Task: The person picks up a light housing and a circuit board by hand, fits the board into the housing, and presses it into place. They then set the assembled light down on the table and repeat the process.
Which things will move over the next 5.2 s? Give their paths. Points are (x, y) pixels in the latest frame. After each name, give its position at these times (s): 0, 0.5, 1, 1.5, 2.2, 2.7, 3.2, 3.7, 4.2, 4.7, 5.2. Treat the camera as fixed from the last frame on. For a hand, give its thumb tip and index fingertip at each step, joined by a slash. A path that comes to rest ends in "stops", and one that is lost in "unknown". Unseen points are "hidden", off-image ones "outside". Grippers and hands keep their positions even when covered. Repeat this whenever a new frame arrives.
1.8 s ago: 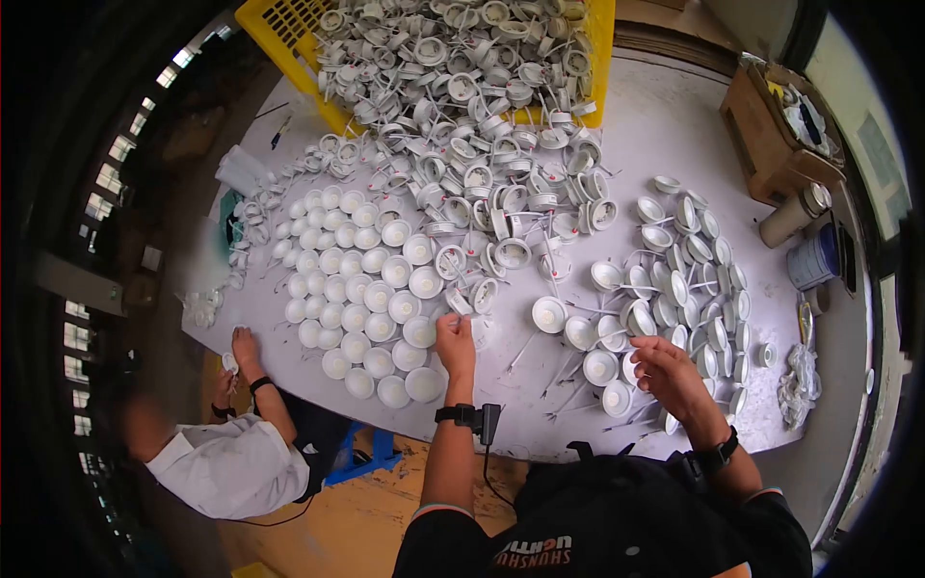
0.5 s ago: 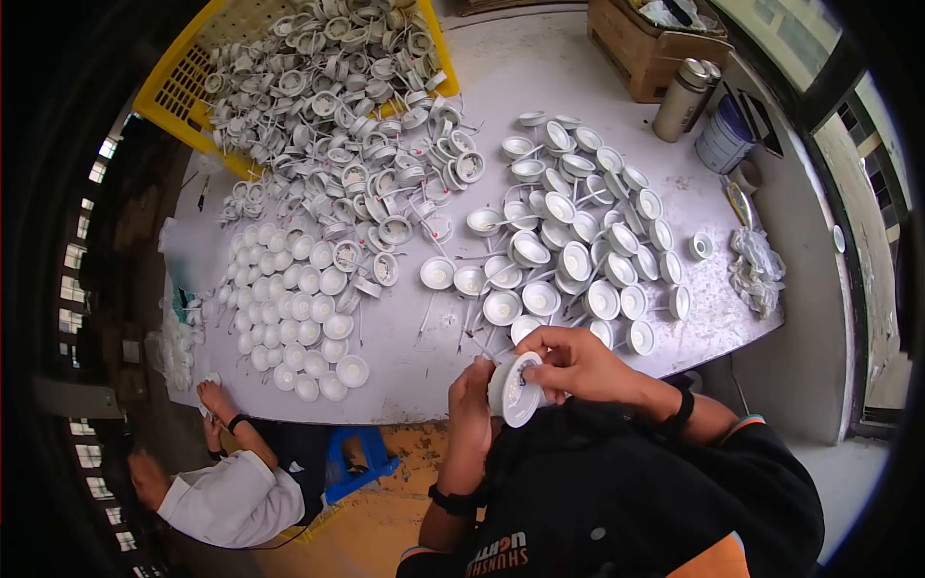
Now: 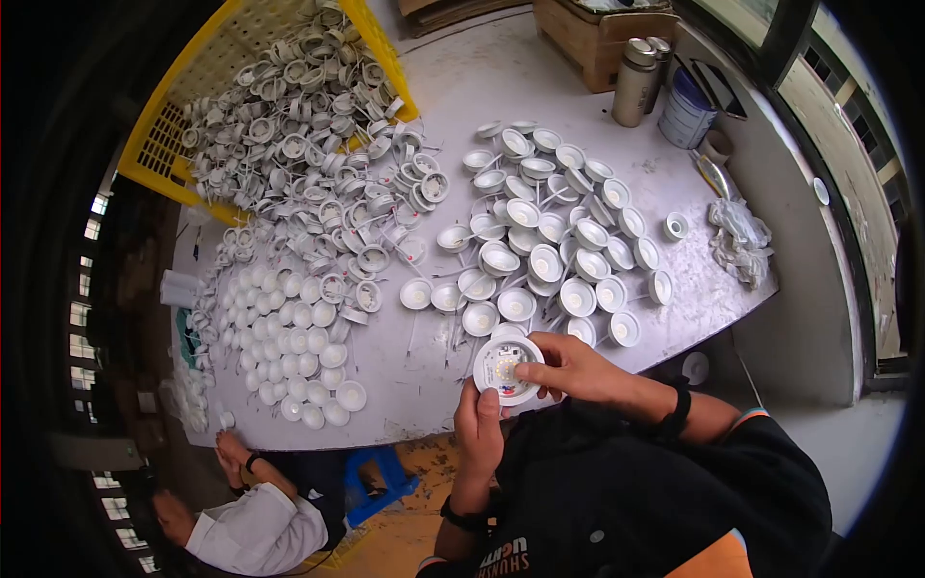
white round light housing with LED board: (509, 370) (536, 355) (537, 335) (535, 329) (550, 328) (546, 342) (544, 352) (539, 353) (539, 354) (470, 351) (427, 328)
white reflector ring: (675, 227) (675, 227) (675, 227) (678, 225) (548, 329) (546, 345) (545, 354) (539, 355) (539, 356) (472, 351) (427, 328)
left hand: (488, 388)/(493, 373) (526, 372)/(517, 358) (523, 348)/(525, 344) (523, 344)/(526, 343) (519, 348)/(540, 339) (517, 355)/(541, 355) (534, 356)/(528, 349) (525, 352)/(519, 341) (523, 356)/(521, 347) (470, 354)/(476, 353) (428, 328)/(420, 334)
right hand: (517, 372)/(515, 370) (540, 352)/(535, 347) (667, 231)/(669, 221) (674, 234)/(685, 215) (567, 360)/(544, 313) (562, 350)/(550, 315) (556, 350)/(539, 316) (550, 349)/(531, 319) (544, 337)/(531, 325) (538, 302)/(518, 318) (522, 326)/(515, 326)

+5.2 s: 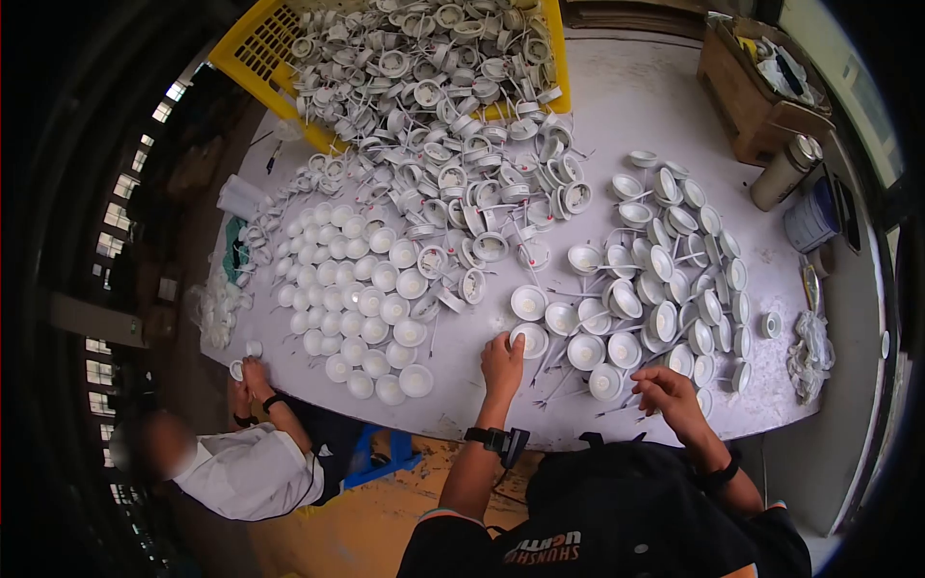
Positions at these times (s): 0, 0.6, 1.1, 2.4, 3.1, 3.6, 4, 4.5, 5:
white round light housing with LED board: (451, 299) (432, 298) (624, 440) (670, 411) (669, 405) (677, 422) (677, 428) (670, 431) (667, 436)
white reflector ring: (770, 325) (770, 325) (770, 325) (773, 326) (776, 325) (677, 422) (674, 427) (668, 430) (666, 435)
left hand: (525, 340)/(511, 341) (438, 309)/(435, 308) (582, 442)/(601, 441) (656, 419)/(661, 408) (661, 410)/(665, 402) (659, 431)/(660, 417) (666, 435)/(670, 418) (667, 431)/(661, 419) (667, 446)/(662, 426)
right hand: (643, 385)/(634, 381) (637, 402)/(631, 393) (657, 420)/(635, 398) (773, 331)/(784, 317) (773, 334)/(785, 320) (682, 456)/(696, 399) (688, 429)/(686, 395) (691, 426)/(686, 396) (689, 437)/(684, 403)

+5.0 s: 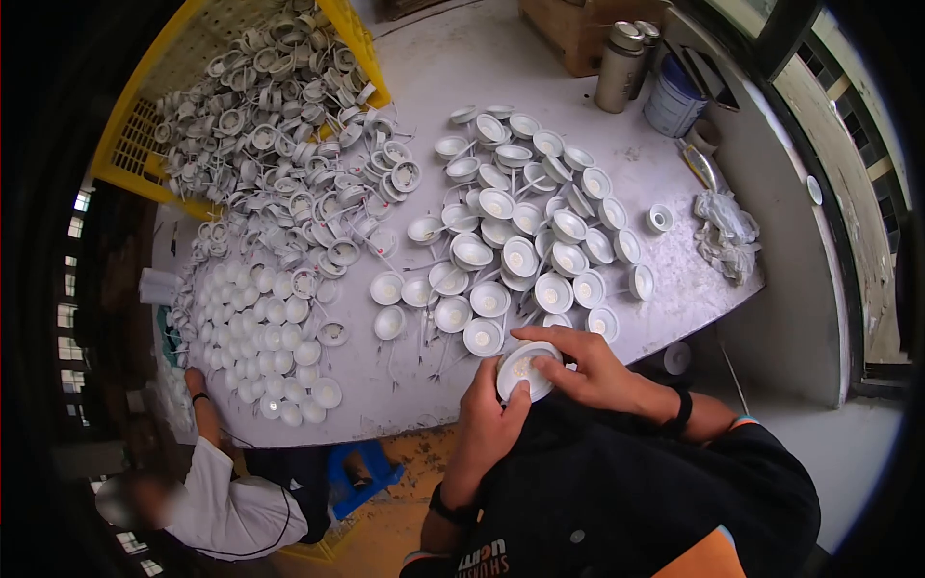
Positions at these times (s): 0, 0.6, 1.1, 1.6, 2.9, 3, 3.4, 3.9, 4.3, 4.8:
white round light housing with LED board: (528, 371) (405, 279) (414, 262) (408, 247) stops
white round light housing with LED board: (383, 241) (383, 241) (383, 241) (380, 241) (464, 320) (508, 343) (536, 358) (563, 340) (549, 320) (541, 327)
white reflector ring: (528, 371) (406, 279) (416, 264) (408, 247) stops
left hand: (525, 383)/(514, 364) (392, 282)/(387, 281) (402, 251)/(391, 261) (371, 230)/(369, 243) (372, 322)/(394, 331) (419, 344)/(447, 350) (494, 375)/(501, 347) (548, 351)/(548, 349) (532, 326)/(540, 329) (517, 338)/(527, 333)
right hand: (542, 367)/(519, 333) (530, 327)/(519, 300) (525, 328)/(517, 309) (524, 327)/(515, 311) (505, 315)/(479, 285) (503, 337)/(475, 317) (530, 351)/(525, 339) (550, 354)/(553, 326) (658, 226)/(667, 205) (656, 231)/(667, 208)

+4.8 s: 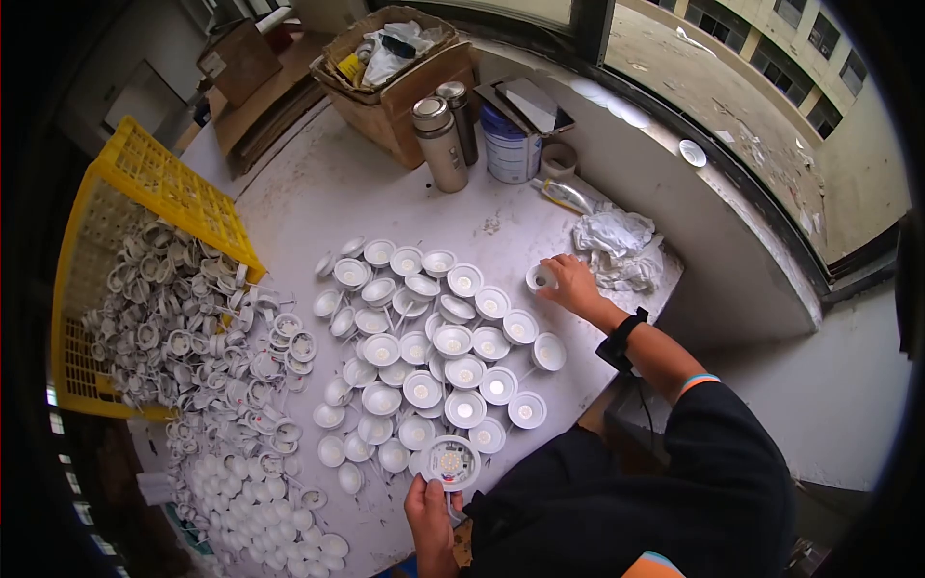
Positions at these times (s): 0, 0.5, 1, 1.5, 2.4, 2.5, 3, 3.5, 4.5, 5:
white round light housing with LED board: (449, 462) (442, 468) (445, 485) (449, 488) (434, 459) (411, 449) (324, 359) stops
white round light housing with LED board: (302, 348) (302, 348) (302, 348) (302, 348) (302, 348) (302, 348) (302, 348) (301, 347) (232, 353) (417, 506)
white reflector ring: (542, 277) (448, 461) (446, 485) (449, 488) (434, 459) (412, 449) (325, 359) stops
left hand: (432, 481)/(442, 469) (431, 485)/(441, 471) (437, 499)/(445, 482) (443, 490)/(435, 481) (425, 479)/(417, 465) (405, 463)/(401, 454) (314, 361)/(318, 371) (297, 365)/(298, 371) (222, 362)/(224, 365) (401, 496)/(390, 477)
right hand: (542, 293)/(544, 265) (477, 474)/(441, 438) (456, 491)/(423, 452) (457, 482)/(427, 461) (440, 457)/(425, 434) (430, 453)/(417, 427) (455, 420)/(447, 405) (452, 419)/(444, 404) (450, 425)/(442, 413) (416, 492)/(395, 473)

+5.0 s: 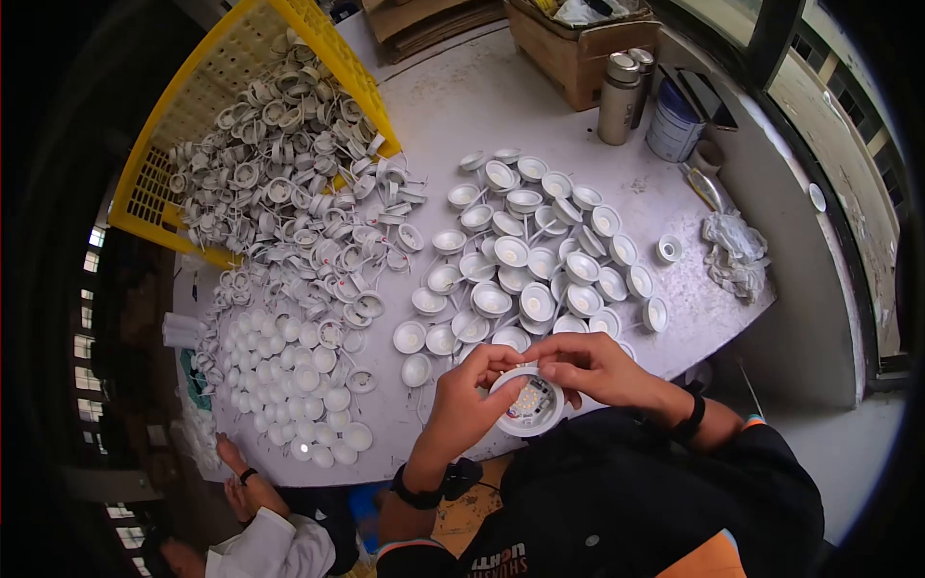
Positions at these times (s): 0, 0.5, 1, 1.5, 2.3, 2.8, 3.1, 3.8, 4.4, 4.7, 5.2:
white round light housing with LED board: (528, 400) (551, 404) (564, 390) (564, 368) (563, 365) (569, 389) (575, 394) (568, 397) (574, 392) (562, 384) (448, 393)
white reflector ring: (669, 249) (669, 249) (669, 249) (669, 249) (663, 248) (569, 387) (573, 393) (568, 397) (573, 392) (563, 384) (448, 393)
left hand: (520, 382)/(516, 359) (530, 417)/(531, 394) (552, 404)/(548, 405) (539, 378)/(550, 376) (544, 380)/(551, 378) (543, 401)/(554, 395) (555, 403)/(561, 391) (560, 404)/(555, 390) (563, 397)/(554, 379) (549, 395)/(544, 392) (442, 401)/(439, 406)
right hand: (547, 378)/(524, 356) (557, 390)/(534, 374) (551, 407)/(547, 384) (663, 258)/(668, 236) (662, 258)/(664, 235) (577, 409)/(556, 355) (582, 392)/(565, 358) (577, 392)/(556, 365) (583, 387)/(566, 356) (576, 377)/(560, 351) (565, 368)/(556, 347)

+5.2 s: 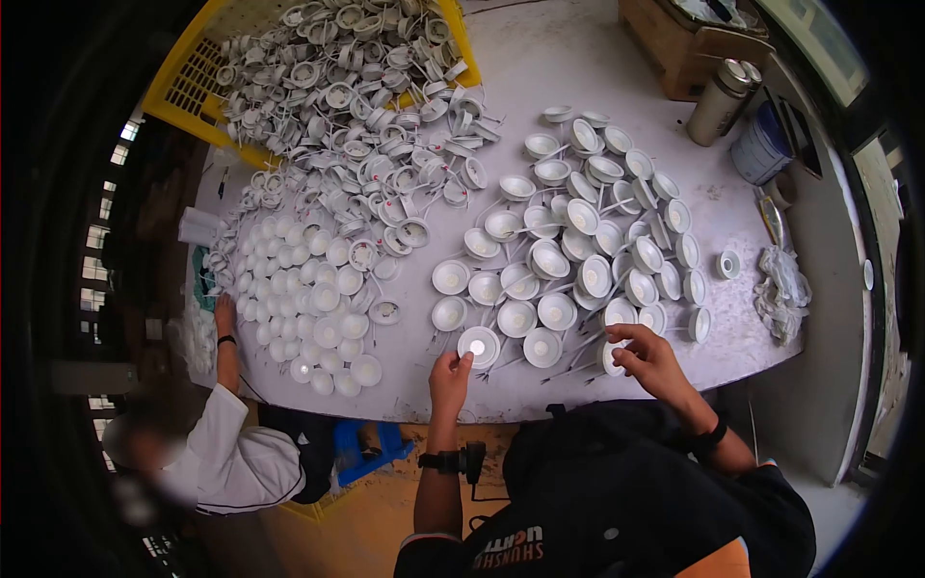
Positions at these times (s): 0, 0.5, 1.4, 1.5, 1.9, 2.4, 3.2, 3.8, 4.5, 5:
white round light housing with LED board: (384, 312) (384, 317) (553, 377) (589, 383) (604, 385) (600, 405) (617, 418) (575, 386) (597, 369) (611, 375)
white reflector ring: (728, 264) (728, 264) (728, 264) (728, 264) (728, 264) (728, 264) (728, 264) (729, 266) (736, 262) (618, 378)
left hand: (470, 353)/(463, 357) (401, 322)/(385, 312) (551, 386)/(540, 365) (539, 394)/(539, 373) (594, 407)/(596, 369) (586, 395)/(603, 390) (607, 425)/(598, 413) (578, 391)/(584, 389) (594, 378)/(595, 373) (587, 389)/(599, 377)
right hand: (615, 355)/(610, 329) (610, 356)/(605, 336) (579, 385)/(564, 351) (604, 373)/(584, 346) (624, 374)/(610, 350) (611, 395)/(597, 366) (631, 404)/(611, 386) (725, 281)/(741, 261) (735, 267)/(746, 252) (620, 408)/(621, 343)

